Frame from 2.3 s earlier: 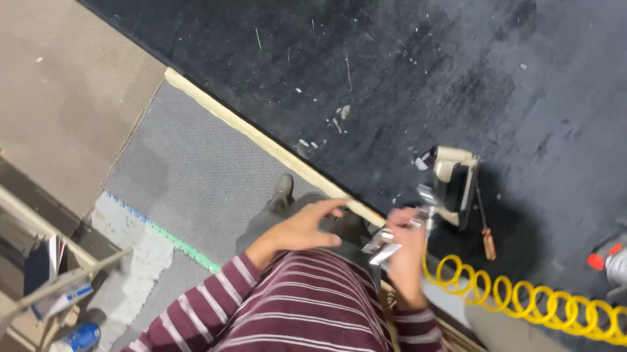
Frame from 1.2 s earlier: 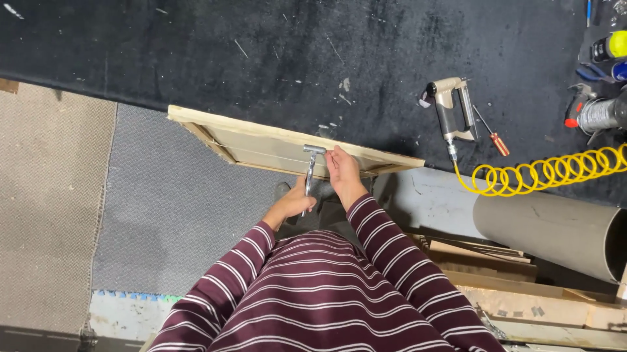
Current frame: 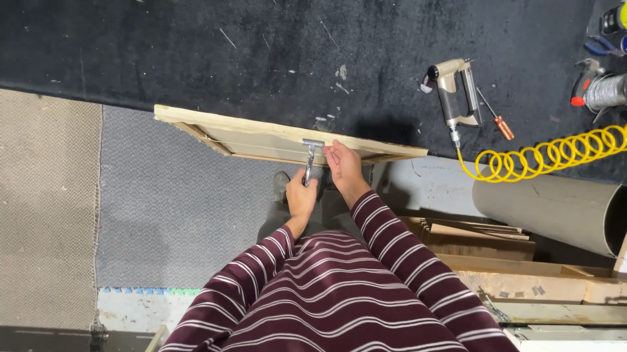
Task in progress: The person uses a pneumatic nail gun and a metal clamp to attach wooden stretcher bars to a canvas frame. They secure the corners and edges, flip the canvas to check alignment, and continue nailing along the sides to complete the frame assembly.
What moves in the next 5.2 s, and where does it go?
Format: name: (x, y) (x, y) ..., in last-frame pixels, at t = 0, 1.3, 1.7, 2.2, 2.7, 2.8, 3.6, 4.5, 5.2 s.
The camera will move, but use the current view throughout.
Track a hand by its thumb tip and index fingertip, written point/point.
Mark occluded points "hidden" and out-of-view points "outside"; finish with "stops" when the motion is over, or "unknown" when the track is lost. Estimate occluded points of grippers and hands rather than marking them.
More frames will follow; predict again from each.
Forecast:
metal canvas pliers: (311, 159) (316, 162) (317, 161) (319, 161) (320, 161) (320, 161) (341, 163) stops
pneumatic nail gun with yellow hose: (454, 90) (461, 85) (468, 101) (355, 146) (345, 143) (341, 141) (410, 164) (382, 153) (380, 151)
left hand: (311, 180)/(311, 182) (314, 180)/(314, 181) (314, 177)/(310, 181) (316, 178)/(315, 177) (315, 176)/(316, 176) (317, 176)/(316, 176) (342, 195)/(341, 179) (339, 183)/(338, 184) (340, 182)/(339, 182)
right hand: (333, 140)/(332, 147) (450, 107)/(470, 79) (463, 116)/(454, 108) (352, 151)/(362, 159) (336, 147)/(353, 158) (334, 142)/(348, 155) (401, 171)/(410, 190) (378, 158)/(390, 169) (374, 158)/(391, 170)

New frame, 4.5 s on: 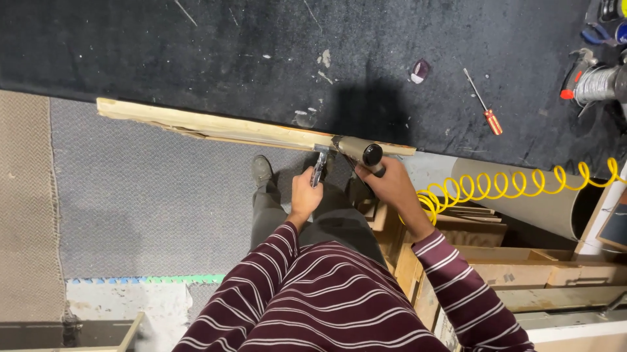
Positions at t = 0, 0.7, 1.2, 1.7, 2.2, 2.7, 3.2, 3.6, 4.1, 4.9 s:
canvas on wooden stretcher frame: (255, 131) (255, 131) (256, 132) (263, 136) (249, 133) (240, 130) (237, 130) (243, 131) (243, 131) (235, 131)
metal canvas pliers: (320, 164) (322, 163) (323, 163) (339, 161) (338, 162) (342, 161) (342, 163) (349, 166) (367, 167) (360, 164)
pneumatic nail gun with yellow hose: (361, 158) (357, 157) (367, 155) (431, 175) (399, 162) (391, 158) (380, 155) (410, 162) (446, 186) (419, 159)
left hand: (316, 183)/(315, 184) (317, 182)/(316, 182) (319, 187)/(319, 182) (344, 193)/(342, 191) (334, 183)/(336, 186) (338, 181)/(337, 185) (339, 181)/(339, 185) (354, 191)/(352, 185) (375, 198)/(370, 189) (356, 185)/(355, 188)
right hand: (356, 165)/(368, 177) (352, 165)/(370, 178) (359, 160)/(370, 177) (416, 178)/(426, 199) (392, 167)/(407, 177) (383, 162)/(396, 172) (378, 163)/(395, 173) (402, 170)/(419, 191) (433, 192)/(445, 213) (414, 167)/(423, 180)

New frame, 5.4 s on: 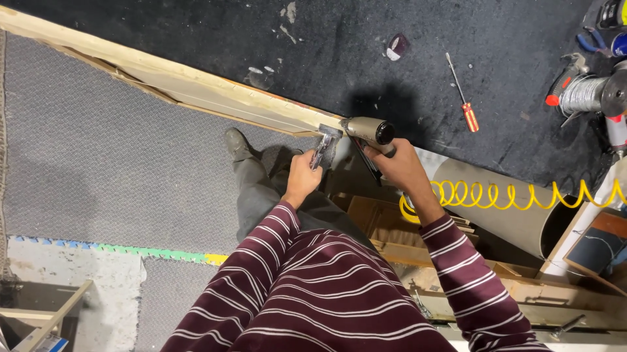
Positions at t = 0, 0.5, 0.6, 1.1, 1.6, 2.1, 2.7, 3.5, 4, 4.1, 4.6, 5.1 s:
canvas on wooden stretcher frame: (181, 85) (182, 82) (183, 83) (201, 91) (212, 93) (211, 95) (211, 95) (201, 90) (212, 98) (214, 101) (221, 104) (220, 100)
metal canvas pliers: (323, 145) (323, 146) (322, 146) (326, 147) (324, 147) (311, 162) (301, 167) (306, 154) (320, 154) (318, 152) (331, 154) (337, 149)
pneumatic nail gun with yellow hose: (370, 138) (355, 133) (354, 134) (418, 171) (412, 182) (427, 159) (437, 91) stops
left hand: (316, 165)/(313, 169) (317, 166)/(314, 169) (317, 166)/(314, 169) (331, 186)/(329, 172) (324, 186)/(323, 169) (310, 196)/(316, 179) (308, 203)/(312, 185) (302, 188)/(306, 176) (324, 188)/(321, 172) (326, 186)/(322, 169) (338, 190)/(333, 171) (341, 186)/(335, 171)
right hand: (364, 150)/(378, 163) (350, 145)/(368, 159) (349, 147)/(367, 161) (404, 174)/(408, 197) (405, 187)/(407, 203) (415, 170)/(420, 169) (400, 116)/(414, 109) (361, 134)/(365, 135) (358, 130)/(367, 133) (360, 128)/(368, 129) (359, 136)/(368, 130) (362, 139)/(367, 135)

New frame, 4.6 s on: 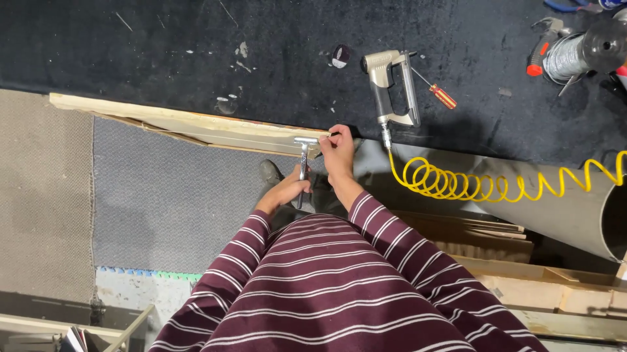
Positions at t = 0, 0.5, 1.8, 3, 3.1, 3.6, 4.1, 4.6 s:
canvas on wooden stretcher frame: (196, 127) (197, 125) (194, 122) (215, 126) stops
metal canvas pliers: (304, 158) (309, 154) (318, 156) (323, 152) (323, 152) (323, 152) (325, 152) (270, 146)
pneumatic nail gun with yellow hose: (390, 84) (390, 84) (396, 78) (358, 133) (356, 133) (343, 131) (329, 127) (342, 125)
left hand: (311, 190)/(312, 176) (315, 186)/(313, 174) (317, 173)/(318, 176) (321, 169)/(319, 170) (321, 169)/(320, 171) (320, 169)/(318, 170) (323, 169)/(322, 170) (277, 170)/(279, 160)
right hand: (323, 138)/(331, 132) (326, 140)/(332, 137) (380, 96)/(404, 71) (359, 142)/(379, 149) (358, 144)/(378, 152) (345, 142)/(367, 148) (330, 139)/(353, 142) (339, 131)/(356, 153)

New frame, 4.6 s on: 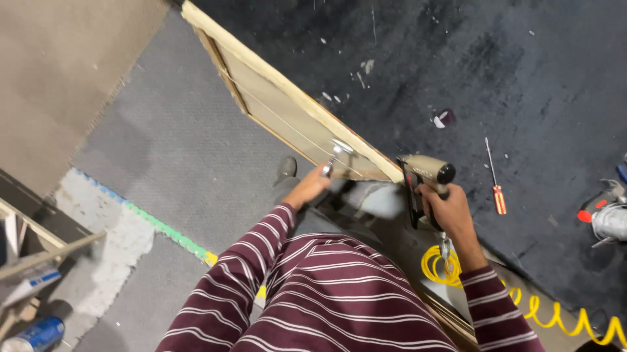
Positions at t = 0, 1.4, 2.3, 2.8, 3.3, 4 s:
canvas on wooden stretcher frame: (289, 112) (289, 112) (286, 105) (286, 105) (281, 96) (281, 96)
metal canvas pliers: (334, 157) (281, 114) (297, 130) (297, 130) (271, 103) (263, 96)
pneumatic nail gun with yellow hose: (426, 181) (336, 151) (313, 106) (305, 99) (313, 100) (302, 103)
left hand: (330, 182)/(334, 173) (268, 135)/(269, 138) (285, 143)/(289, 138) (285, 143)/(290, 137) (259, 124)/(267, 116) (251, 121)/(252, 122)
right hand: (422, 184)/(427, 212) (326, 158)/(330, 177) (308, 119)/(316, 135) (302, 110)/(311, 127) (306, 108)/(311, 132) (296, 109)/(305, 129)

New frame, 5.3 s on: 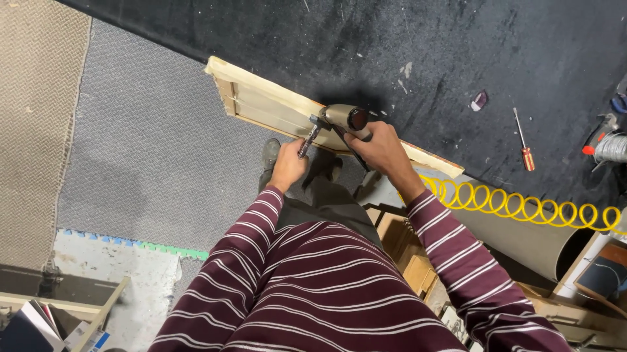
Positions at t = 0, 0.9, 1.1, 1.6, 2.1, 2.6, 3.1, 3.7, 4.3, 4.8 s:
canvas on wooden stretcher frame: (318, 121) (326, 126) (321, 125) (314, 125) (313, 129) (317, 129) (317, 129) (308, 125) (307, 127) (303, 125)
metal canvas pliers: (312, 135) (288, 122) (288, 126) (292, 125) (292, 126) (259, 109) (263, 112) (265, 116) stops
pneumatic nail gun with yellow hose: (346, 124) (359, 137) (350, 128) (337, 120) (321, 113) (348, 126) (346, 124) (309, 106) (308, 105) (289, 95)
left hand: (302, 155)/(303, 156) (282, 151)/(284, 155) (281, 148)/(283, 153) (283, 149)/(285, 152) (285, 151)/(288, 149) (260, 147)/(262, 138) (262, 148)/(263, 143) (259, 140)/(260, 143) stops
right hand: (343, 136)/(365, 150) (356, 147)/(370, 166) (348, 136)/(361, 157) (336, 130)/(356, 146) (318, 121)/(339, 140) (344, 137)/(360, 157) (343, 134)/(357, 155) (305, 117)/(330, 131) (305, 115)/(329, 130) (287, 106)/(311, 122)

